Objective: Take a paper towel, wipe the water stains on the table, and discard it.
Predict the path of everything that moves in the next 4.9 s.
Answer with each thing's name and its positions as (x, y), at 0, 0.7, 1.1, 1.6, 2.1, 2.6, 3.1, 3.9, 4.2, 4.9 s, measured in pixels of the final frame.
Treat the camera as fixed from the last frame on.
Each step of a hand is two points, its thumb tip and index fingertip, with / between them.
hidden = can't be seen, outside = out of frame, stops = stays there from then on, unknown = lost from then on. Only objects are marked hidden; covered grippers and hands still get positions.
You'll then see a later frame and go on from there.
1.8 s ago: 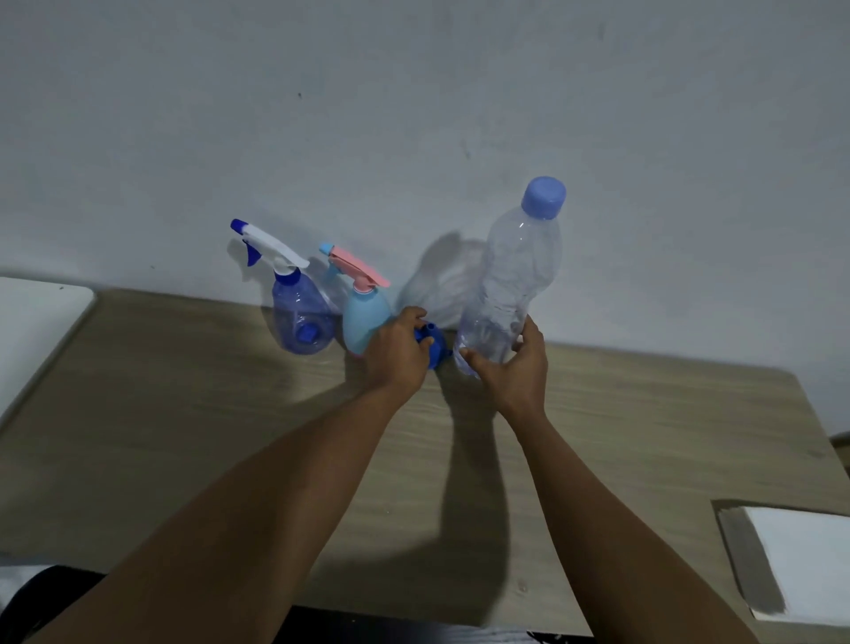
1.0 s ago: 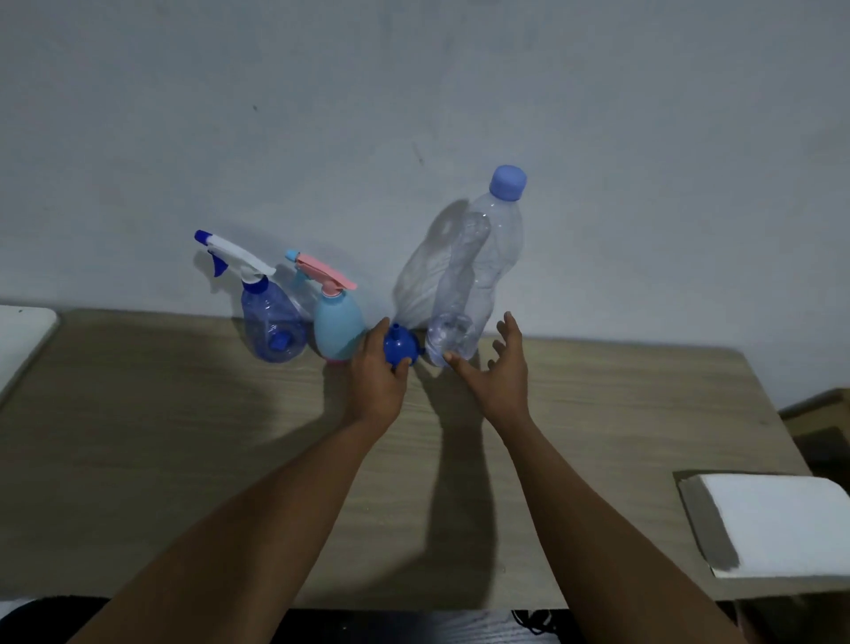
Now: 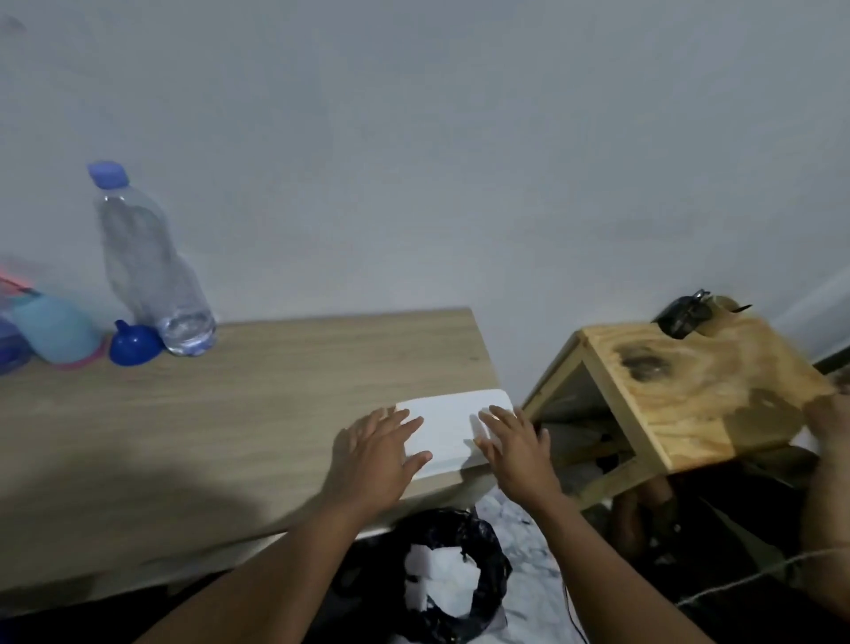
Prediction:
left hand: (428, 447)/(418, 411) (429, 441)/(429, 437) (433, 432)/(432, 430) (427, 439)/(426, 441) (436, 438)/(430, 430) (423, 433)/(427, 439) (440, 425)/(424, 394) (413, 416)/(416, 416) (416, 410)/(411, 399) (456, 411)/(439, 386)
right hand: (479, 432)/(480, 410) (479, 435)/(471, 434) (483, 422)/(477, 427) (484, 430)/(480, 424) (486, 413)/(482, 416) (488, 416)/(484, 413) (508, 410)/(526, 366) (517, 398)/(519, 392) (526, 401)/(522, 392) (526, 375)/(522, 380)

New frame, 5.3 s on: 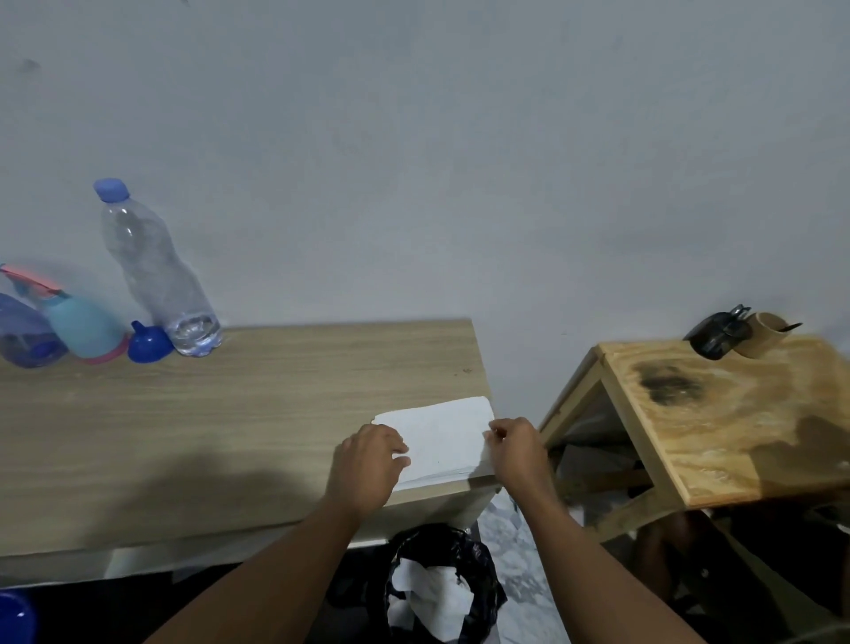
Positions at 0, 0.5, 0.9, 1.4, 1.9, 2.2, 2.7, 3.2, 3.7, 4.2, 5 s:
white paper towel sheet: (437, 437) (436, 436) (444, 438) (454, 438) (443, 396) (434, 393) (281, 412) (45, 447) outside outside (7, 436)
left hand: (406, 456)/(405, 450) (413, 447)/(410, 437) (446, 401)/(446, 376) (456, 406)/(457, 409) (417, 390)/(420, 382) (404, 383)/(400, 375) (232, 399)/(226, 381) outside/(4, 407) outside outside outside
right hand: (493, 430)/(493, 423) (477, 435)/(484, 429) (470, 432)/(477, 402) (462, 433)/(476, 398) (492, 352)/(484, 347) (486, 314)/(483, 310) (322, 368)/(321, 358) (84, 422)/(106, 367) outside/(26, 376) outside/(3, 380) (9, 432)/(36, 397)

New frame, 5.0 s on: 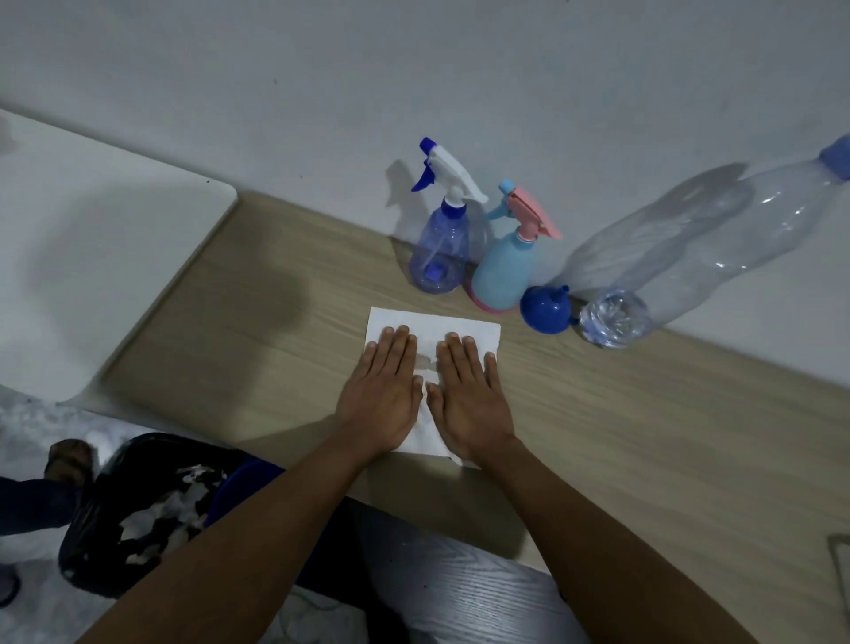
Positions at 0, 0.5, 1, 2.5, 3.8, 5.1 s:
white paper towel sheet: (426, 382) (531, 418) (650, 483) (377, 407) (489, 438) outside
left hand: (417, 375)/(407, 335) (525, 413)/(513, 369) (642, 479)/(631, 430) (362, 400)/(364, 359) (432, 423)/(410, 403) outside
right hand: (433, 381)/(445, 342) (540, 419)/(548, 379) (663, 488)/(668, 443) (388, 409)/(398, 368) (548, 426)/(576, 413) outside

